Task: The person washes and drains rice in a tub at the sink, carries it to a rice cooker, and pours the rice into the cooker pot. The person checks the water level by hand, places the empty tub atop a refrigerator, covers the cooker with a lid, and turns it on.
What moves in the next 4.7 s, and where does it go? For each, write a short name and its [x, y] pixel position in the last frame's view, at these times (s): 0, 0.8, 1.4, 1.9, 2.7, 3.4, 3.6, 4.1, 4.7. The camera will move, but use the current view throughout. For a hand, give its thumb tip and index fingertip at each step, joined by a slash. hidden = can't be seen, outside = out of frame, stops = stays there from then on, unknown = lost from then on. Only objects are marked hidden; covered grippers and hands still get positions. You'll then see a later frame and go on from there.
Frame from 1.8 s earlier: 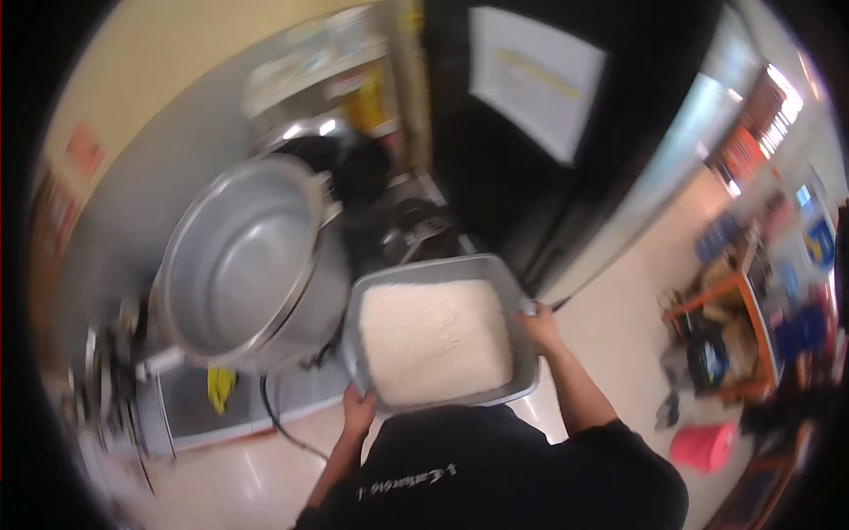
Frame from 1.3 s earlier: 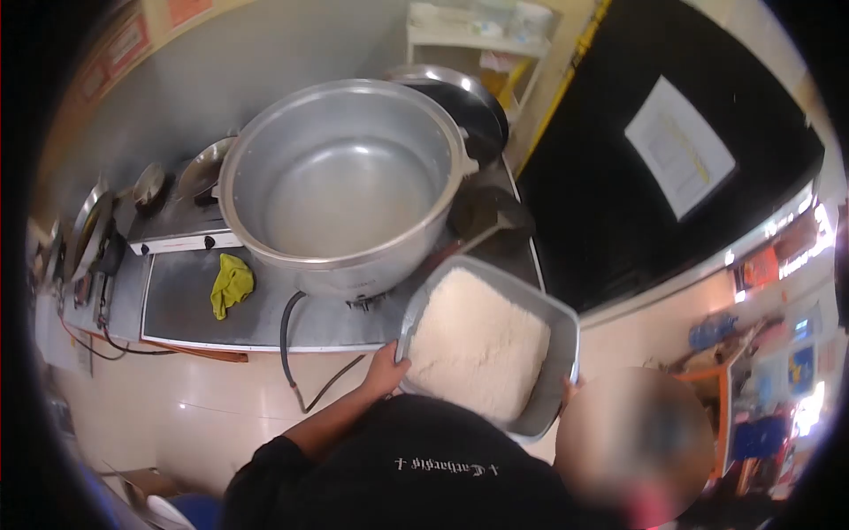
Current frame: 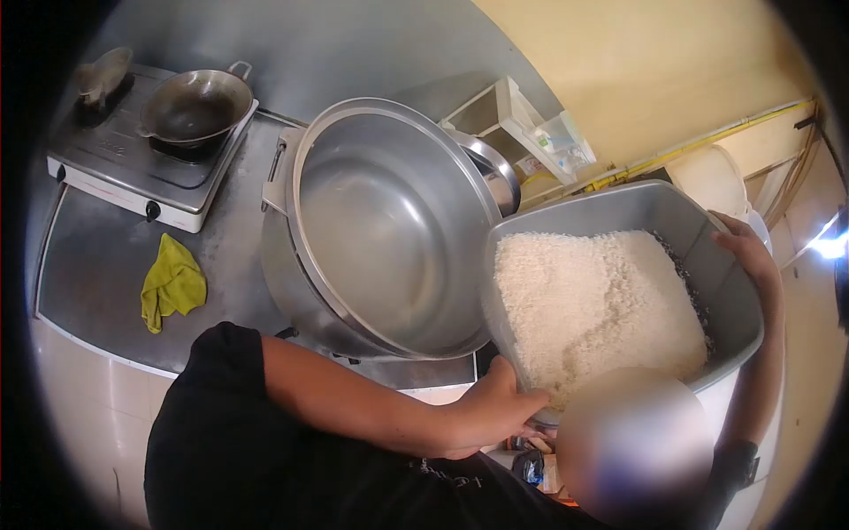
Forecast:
gray plastic tub: [624, 302] [566, 199] [566, 153] [587, 164] [613, 239] [550, 283] [505, 275] [471, 259] [465, 255]
left hand: [551, 395]/[538, 368] [491, 314]/[504, 322] [499, 303]/[507, 300] [484, 279]/[503, 299] [410, 189]/[445, 148] [494, 172]/[470, 146] [409, 163]/[393, 150] [366, 182]/[355, 159] [384, 187]/[374, 173]
right hand: [719, 238]/[710, 222] [611, 101]/[601, 98] [573, 37]/[572, 30] [638, 59]/[626, 34] [680, 205]/[699, 191] [539, 366]/[544, 365] [504, 373]/[510, 371] [484, 396]/[494, 378] [489, 395]/[486, 370]

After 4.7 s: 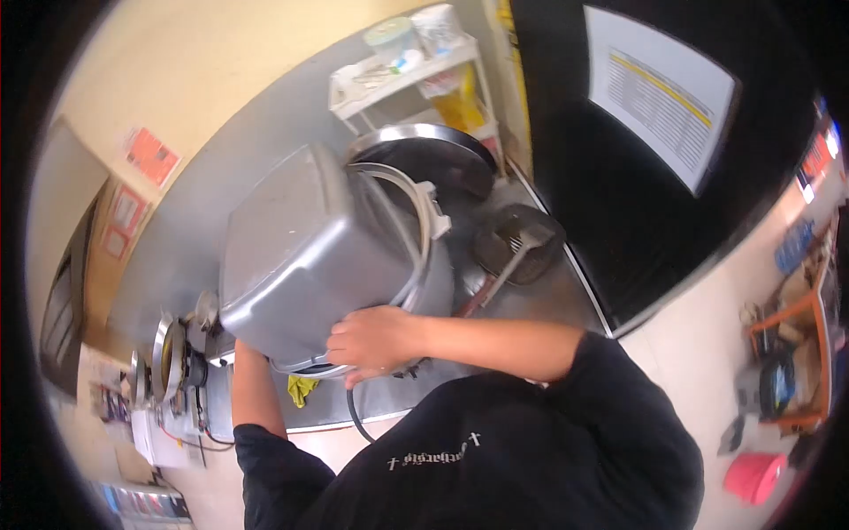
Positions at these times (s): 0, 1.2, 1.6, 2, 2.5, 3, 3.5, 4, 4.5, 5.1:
gray plastic tub: [318, 262] [298, 270] [327, 251] [331, 252] [330, 255] [328, 257] [326, 257] [327, 258] [325, 255] [243, 231]
left hand: [254, 275]/[257, 268] [257, 276]/[271, 275] [269, 283]/[274, 282] [272, 279]/[280, 279] [260, 274]/[270, 270] [258, 271]/[271, 266] [257, 274]/[270, 268] [254, 272]/[268, 265] [256, 275]/[267, 268] [190, 262]/[200, 251]
right hand: [355, 388]/[349, 360] [338, 388]/[327, 360] [190, 285]/[182, 237] [226, 243]/[226, 208] [194, 191]/[195, 144] [206, 209]/[205, 171] [223, 225]/[216, 191] [199, 217]/[193, 174] [215, 202]/[218, 169] [295, 151]/[299, 140]

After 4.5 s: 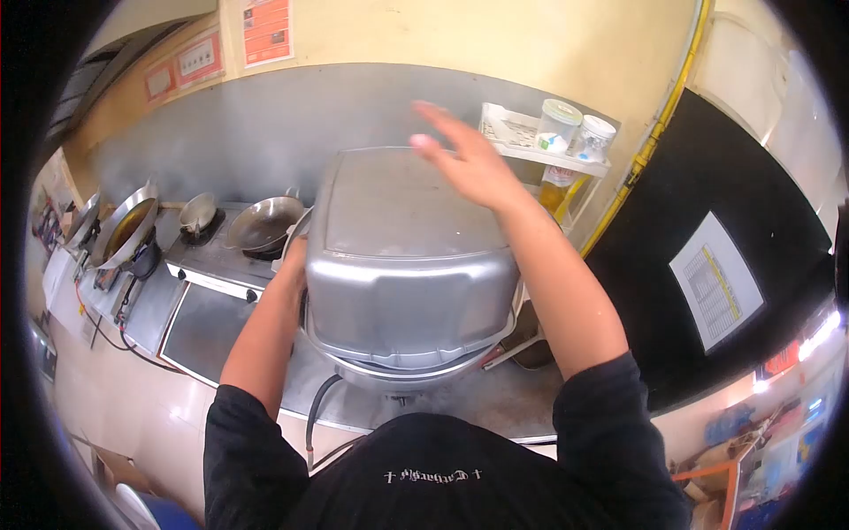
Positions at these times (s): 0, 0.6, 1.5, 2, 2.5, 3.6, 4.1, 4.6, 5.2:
gray plastic tub: [409, 258] [411, 197] [507, 391] [576, 455] [593, 492] [525, 500] [521, 501] [525, 526] [526, 527]
left hand: [327, 231]/[337, 231] [287, 168]/[302, 166] [348, 347]/[358, 177] [364, 330]/[349, 329] [370, 304]/[369, 282] [426, 207]/[418, 207] [465, 245]/[457, 237] [458, 228]/[457, 216] [461, 219]/[460, 213]
right hand: [422, 149]/[425, 118] [575, 201]/[531, 173] [623, 479]/[623, 440] [607, 529]/[619, 504] outside/[614, 514] outside outside outside outside

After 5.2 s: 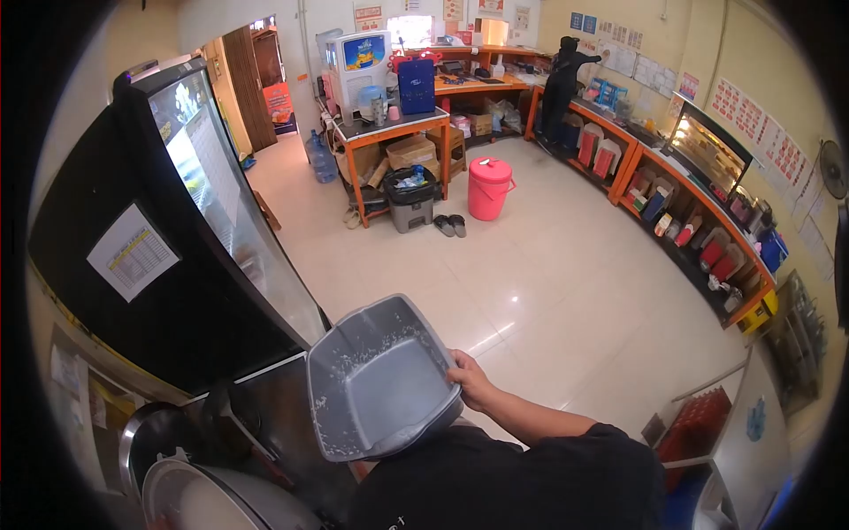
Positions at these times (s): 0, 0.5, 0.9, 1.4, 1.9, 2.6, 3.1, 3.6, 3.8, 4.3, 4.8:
gray plastic tub: [385, 380] [377, 381] [365, 387] [369, 398] [370, 399] [371, 399] [376, 397] [370, 392] [373, 394] [368, 397] [364, 399]
left hand: [163, 514]/[161, 513] outside [265, 520]/[237, 501] outside/[209, 529] outside [259, 513]/[238, 505] outside outside/[224, 527] outside/[255, 526] [250, 509]/[230, 495] [185, 513]/[182, 504]

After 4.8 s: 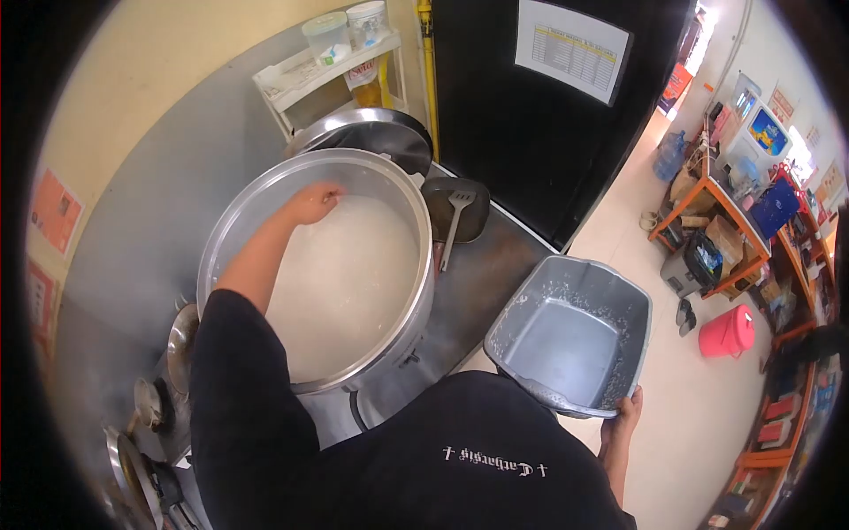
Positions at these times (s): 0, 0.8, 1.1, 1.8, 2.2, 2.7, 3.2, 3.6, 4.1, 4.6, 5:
left hand: [335, 202]/[341, 195] [285, 237]/[286, 229] [249, 282]/[248, 277] [258, 289]/[258, 271] [267, 349]/[252, 332] [371, 350]/[364, 348] [380, 322]/[390, 283] [346, 281]/[348, 263] [296, 261]/[277, 244] [360, 278]/[347, 251] [405, 296]/[408, 262]

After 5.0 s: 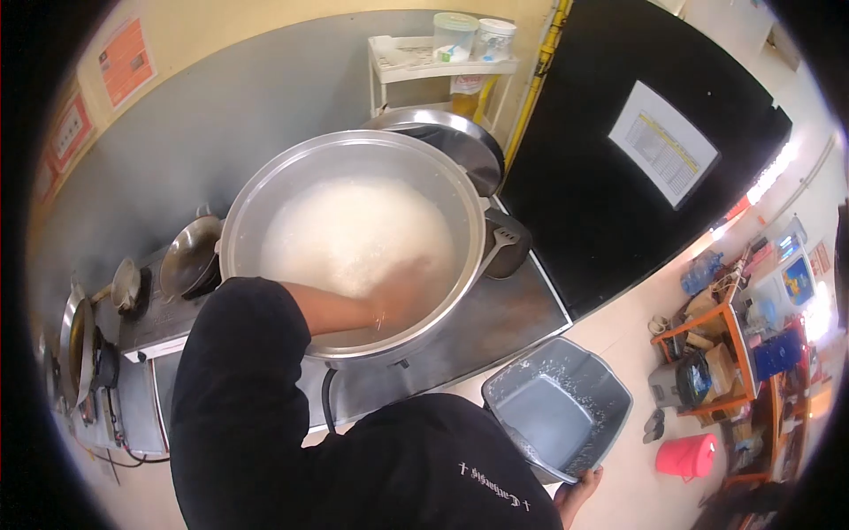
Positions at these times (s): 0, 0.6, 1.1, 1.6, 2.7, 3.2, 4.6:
left hand: [425, 307]/[442, 277] [407, 286]/[419, 277] [404, 261]/[417, 240] [390, 259]/[399, 231] [412, 239]/[405, 236] [261, 182]/[272, 172] [311, 275]/[331, 234]

